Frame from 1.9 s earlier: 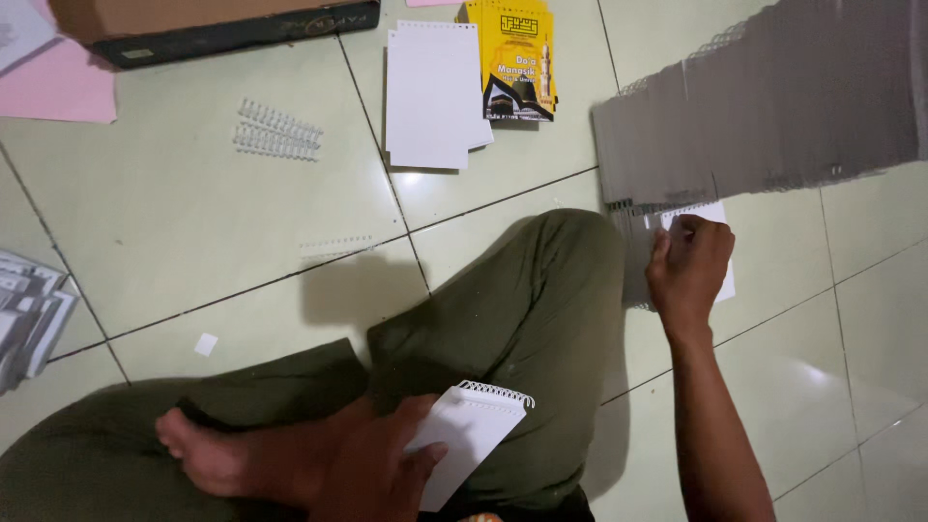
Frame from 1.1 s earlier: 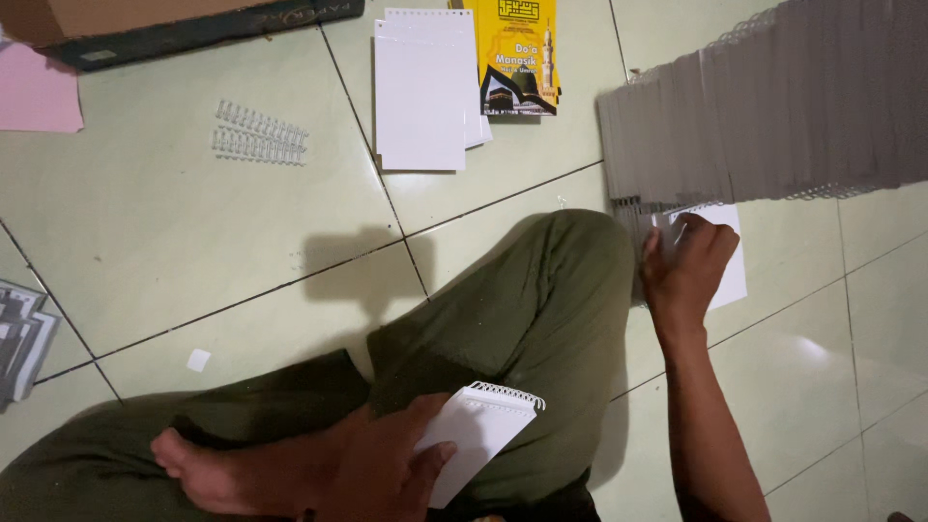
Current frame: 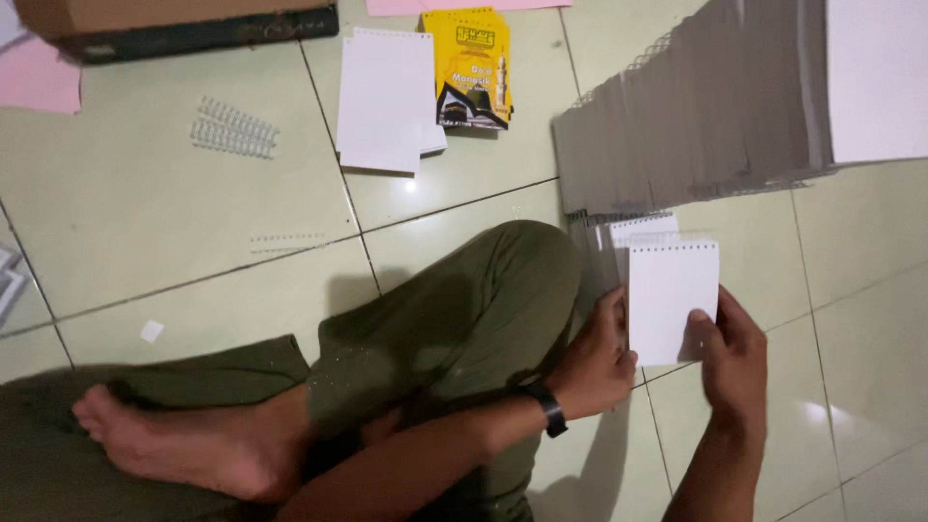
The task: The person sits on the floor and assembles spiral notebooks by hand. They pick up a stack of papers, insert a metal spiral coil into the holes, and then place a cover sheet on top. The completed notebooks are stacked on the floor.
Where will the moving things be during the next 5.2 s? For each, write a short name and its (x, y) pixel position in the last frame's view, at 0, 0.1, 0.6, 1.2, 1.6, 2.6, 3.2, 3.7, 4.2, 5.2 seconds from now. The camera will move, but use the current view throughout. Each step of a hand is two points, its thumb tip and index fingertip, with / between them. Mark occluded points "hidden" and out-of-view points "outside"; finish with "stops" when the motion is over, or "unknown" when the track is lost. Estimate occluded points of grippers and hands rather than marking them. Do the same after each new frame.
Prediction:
white spiral notebook: (673, 302) (650, 276) (658, 263) (656, 270) stops
left hand: (630, 352)/(617, 286) (640, 341)/(605, 270) (672, 318)/(615, 253) (646, 299)/(595, 254) (637, 298)/(581, 252) (646, 295)/(600, 243) (633, 298)/(612, 241) (555, 333)/(549, 265) outside outside
right hand: (695, 313)/(702, 278) (687, 288)/(701, 259) (668, 270)/(682, 250) (672, 275)/(680, 257) (673, 275)/(681, 257) (671, 274)/(679, 255) (670, 274)/(675, 263) unknown

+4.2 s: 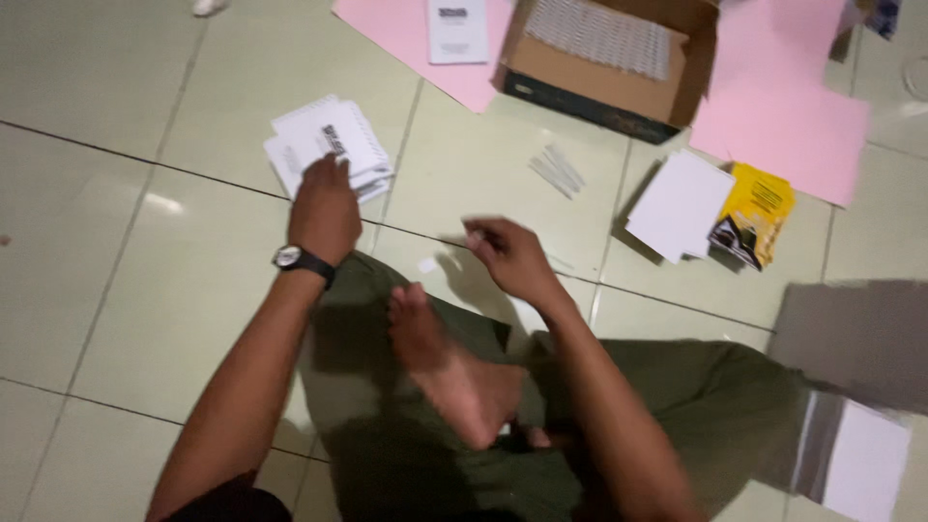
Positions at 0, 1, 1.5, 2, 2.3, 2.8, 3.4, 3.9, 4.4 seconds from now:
stack of punched pages with black logo: (325, 144) (319, 144) (469, 186) (546, 198) (548, 207) (545, 198) (579, 254) (559, 277) (566, 282)
left hand: (355, 199)/(347, 165) (317, 187)/(305, 155) (449, 188)/(439, 170) (534, 187)/(530, 167) (533, 189)/(529, 156) (530, 186)/(523, 177) (582, 254)/(567, 232) (566, 275)/(557, 261) (575, 281)/(567, 265)
right hand: (468, 239)/(469, 220) (336, 153)/(348, 149) (485, 196)/(500, 159) (552, 198)/(562, 184) (554, 208)/(561, 204) (555, 202)/(560, 201) (609, 270)/(609, 251) (753, 259)/(747, 230) (751, 256)/(743, 253)

